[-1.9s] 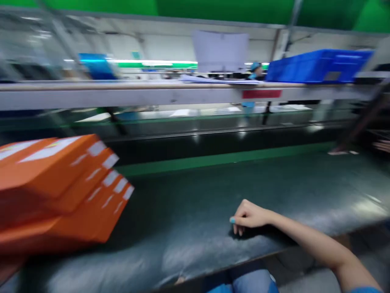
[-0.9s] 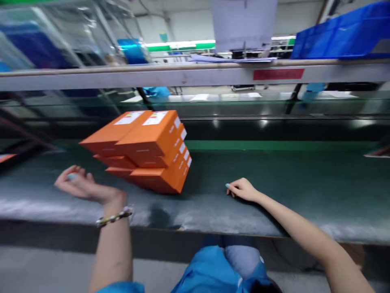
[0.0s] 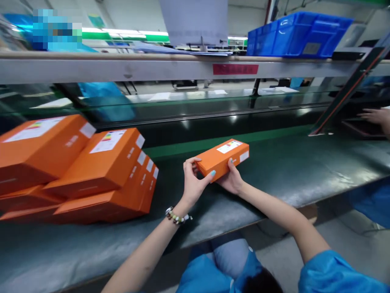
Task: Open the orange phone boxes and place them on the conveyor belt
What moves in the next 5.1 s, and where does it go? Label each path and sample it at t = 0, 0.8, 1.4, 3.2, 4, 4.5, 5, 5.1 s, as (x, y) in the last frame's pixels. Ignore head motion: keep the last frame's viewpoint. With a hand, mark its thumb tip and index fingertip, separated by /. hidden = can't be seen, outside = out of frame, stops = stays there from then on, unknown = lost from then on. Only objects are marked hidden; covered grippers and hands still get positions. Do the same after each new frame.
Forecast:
orange phone box: (222, 158) (208, 168) (203, 161) (218, 130) stops
orange phone box: (40, 148) (40, 148) (40, 148) hidden hidden (230, 152) (190, 159) (185, 163)
left hand: (211, 171)/(200, 160) (208, 176)/(210, 166) (197, 166)/(202, 166) unknown
right hand: (228, 157)/(212, 157) (209, 176)/(212, 151) (233, 148)/(237, 133) (203, 176)/(198, 167) (210, 177)/(205, 168) (231, 153)/(218, 151) (221, 165)/(219, 155) (219, 167)/(216, 158)

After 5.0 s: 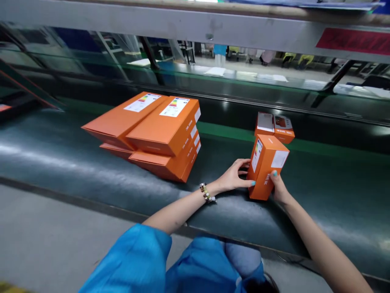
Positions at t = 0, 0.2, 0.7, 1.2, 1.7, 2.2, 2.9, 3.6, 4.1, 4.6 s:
orange phone box: (266, 167) (262, 170) (257, 164) (261, 165) (263, 164) (257, 161) (246, 130) (255, 124) stops
orange phone box: (168, 124) (168, 124) (168, 124) (168, 124) (168, 124) (168, 124) (168, 124) (168, 124) (252, 157) (267, 162)
left hand: (255, 185)/(253, 163) (253, 187)/(253, 164) (248, 167)/(248, 164) (235, 159)/(237, 154) (236, 166)/(239, 154) (241, 164)/(244, 155) (236, 156)/(238, 149) (193, 150)/(178, 129) (253, 187)/(256, 168) (258, 176)/(253, 153)
right hand: (270, 172)/(266, 157) (267, 173)/(261, 158) (266, 163)/(266, 149) unknown

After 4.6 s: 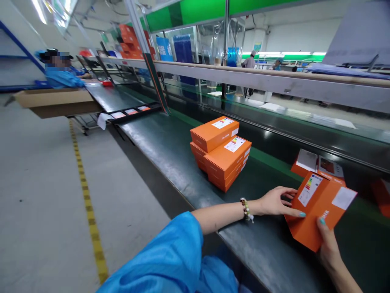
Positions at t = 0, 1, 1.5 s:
orange phone box: (318, 212) (319, 208) (292, 182)
left hand: (306, 220)/(301, 193) (288, 198)/(289, 190) (274, 184)/(273, 173)
right hand: (316, 216)/(317, 206) (349, 216)/(355, 207) (286, 200)/(287, 187)

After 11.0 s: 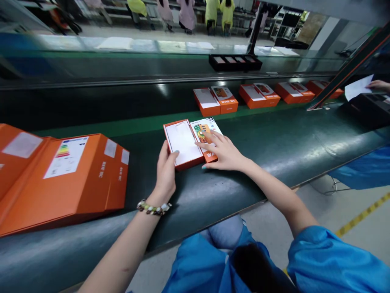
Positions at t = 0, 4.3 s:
orange phone box: (193, 142) (211, 101)
orange phone box: (15, 167) (176, 141)
right hand: (204, 168)/(197, 145) (188, 165)/(180, 149)

